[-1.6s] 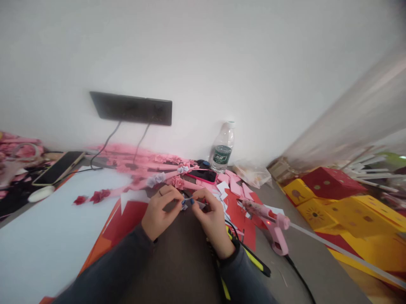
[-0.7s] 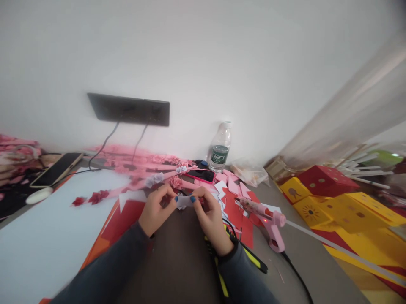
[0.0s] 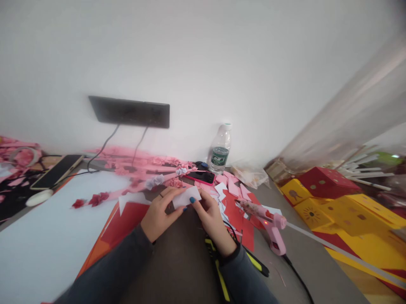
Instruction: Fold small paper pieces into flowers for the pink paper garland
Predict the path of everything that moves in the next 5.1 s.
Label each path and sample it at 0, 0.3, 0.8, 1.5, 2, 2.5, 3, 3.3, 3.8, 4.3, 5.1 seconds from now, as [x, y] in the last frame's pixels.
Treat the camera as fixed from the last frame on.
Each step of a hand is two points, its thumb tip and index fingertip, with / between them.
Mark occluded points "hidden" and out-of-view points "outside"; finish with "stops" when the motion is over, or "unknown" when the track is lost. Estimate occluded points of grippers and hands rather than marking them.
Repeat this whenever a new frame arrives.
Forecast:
small white paper square: [187, 197] [188, 200] [185, 196] [185, 204] [187, 200] [187, 206] [185, 214] stops
left hand: [182, 205]/[187, 191] [184, 209]/[189, 194] [182, 197]/[183, 197] [179, 198]/[183, 198] [176, 198]/[181, 194] [189, 204]/[190, 206] [186, 207]/[190, 218] [186, 204]/[188, 207] [184, 202]/[187, 203] [184, 202]/[186, 205] [188, 201]/[187, 208]
right hand: [192, 196]/[191, 200] [192, 196]/[192, 201] [194, 196]/[195, 199] [194, 197]/[188, 199] [194, 194]/[197, 185] [192, 197]/[195, 205] [190, 202]/[196, 214] [188, 202]/[193, 213] [188, 201]/[193, 210] [190, 201]/[193, 214] [192, 199]/[196, 213]

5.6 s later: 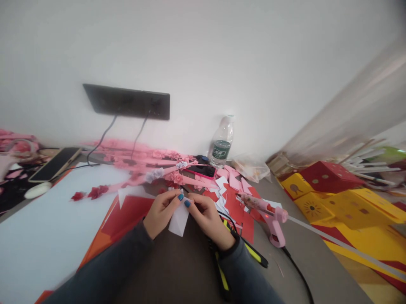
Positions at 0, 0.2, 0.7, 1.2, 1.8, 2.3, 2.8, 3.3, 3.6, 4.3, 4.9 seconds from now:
small white paper square: [180, 217] [180, 218] [184, 208] [190, 197] [182, 198] [186, 194] [184, 196] [187, 193] [185, 193] [192, 199] [187, 200]
left hand: [183, 196]/[183, 205] [181, 196]/[184, 200] [184, 197]/[187, 205] [182, 196]/[179, 207] [178, 196]/[183, 200] [175, 192]/[178, 196] [174, 197]/[176, 201] [175, 191]/[177, 190] [173, 189]/[176, 188] [187, 205]/[192, 194] [178, 191]/[180, 190]
right hand: [185, 199]/[193, 214] [185, 200]/[194, 215] [192, 194]/[197, 211] [199, 189]/[201, 204] [189, 198]/[185, 198] [196, 191]/[195, 188] [194, 194]/[191, 199] [198, 188]/[197, 192] [192, 191]/[191, 197] [193, 189]/[197, 200] [184, 201]/[189, 204]

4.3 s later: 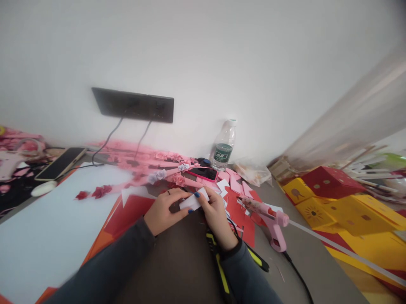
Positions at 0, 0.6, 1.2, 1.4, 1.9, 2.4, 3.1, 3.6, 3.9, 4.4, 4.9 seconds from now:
small white paper square: [193, 200] [189, 201] [194, 191] [190, 192] [189, 186] [188, 188] [188, 192] [189, 192] [187, 193] [189, 191] [185, 195]
left hand: [189, 206]/[194, 196] [180, 192]/[182, 191] [172, 194]/[189, 187] [175, 193]/[182, 192] [180, 194]/[180, 193] [180, 197]/[189, 196] [181, 192]/[179, 185] [188, 198]/[182, 194] [188, 202]/[180, 196] [190, 201]/[185, 190] [191, 200]/[186, 198]
right hand: [196, 191]/[199, 202] [186, 202]/[191, 205] [202, 185]/[202, 183] [201, 187]/[199, 187] [199, 190]/[200, 186] [195, 193]/[196, 196] [193, 194]/[195, 198] [190, 195]/[192, 198] [189, 195]/[191, 199] [191, 193]/[196, 197] [193, 193]/[193, 195]

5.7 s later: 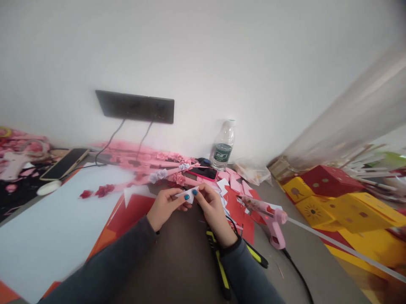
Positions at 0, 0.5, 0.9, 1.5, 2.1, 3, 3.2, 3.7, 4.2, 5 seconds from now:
small white paper square: [188, 195] [192, 194] [190, 197] [187, 197] [184, 193] [183, 199] [183, 200] [182, 200] [183, 202] [187, 198]
left hand: [191, 197]/[190, 198] [190, 194]/[193, 202] [190, 196]/[193, 198] [189, 196]/[192, 197] [185, 190]/[188, 193] [185, 194]/[181, 197] [186, 194]/[183, 198] [186, 193]/[182, 197] [187, 193]/[178, 198] [189, 194]/[181, 200]
right hand: [193, 191]/[194, 195] [198, 187]/[199, 193] [195, 189]/[196, 195] [193, 194]/[192, 194] [192, 196]/[187, 195] [189, 195]/[188, 200] [191, 193]/[189, 200] [190, 194]/[188, 199] [190, 195]/[188, 202] [195, 189]/[191, 198]

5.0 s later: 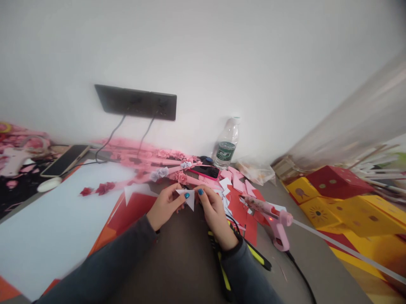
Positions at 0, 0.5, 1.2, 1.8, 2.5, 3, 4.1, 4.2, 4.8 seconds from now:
left hand: [191, 193]/[182, 199] [194, 198]/[189, 199] [188, 188]/[184, 193] [189, 191]/[190, 190] [190, 195]/[191, 193] [188, 197]/[190, 195] [187, 191]/[186, 194] stops
right hand: [198, 189]/[193, 197] [195, 191]/[193, 198] [195, 193]/[193, 190] [191, 196]/[191, 200] [193, 193]/[195, 196] [193, 194]/[195, 196] [189, 194]/[191, 200] [190, 194]/[191, 200] [187, 198]/[189, 204]

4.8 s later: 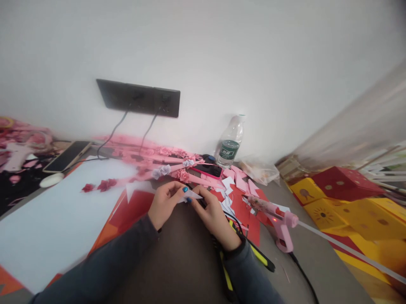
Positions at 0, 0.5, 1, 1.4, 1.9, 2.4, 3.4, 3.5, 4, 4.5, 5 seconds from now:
small white paper square: [190, 196] [188, 200] [192, 198] [193, 198] [192, 199] [191, 199] [193, 205] [194, 205] [196, 203] [193, 201] [188, 198]
left hand: [187, 187]/[187, 192] [191, 191]/[190, 194] [189, 194]/[189, 194] [191, 195]/[189, 195] [190, 194]/[189, 194] [190, 193]/[188, 195] [195, 200]/[191, 195] [195, 199]/[191, 195] [198, 200]/[190, 205] [199, 205]/[196, 206] [196, 202]/[193, 205]
right hand: [189, 196]/[191, 202] [193, 194]/[194, 202] [195, 194]/[194, 198] [197, 193]/[196, 197] [194, 195]/[193, 200] [194, 195]/[193, 201] [193, 196]/[196, 205] [193, 196]/[197, 205] [198, 194]/[199, 203] [198, 193]/[199, 202] [194, 193]/[194, 199]

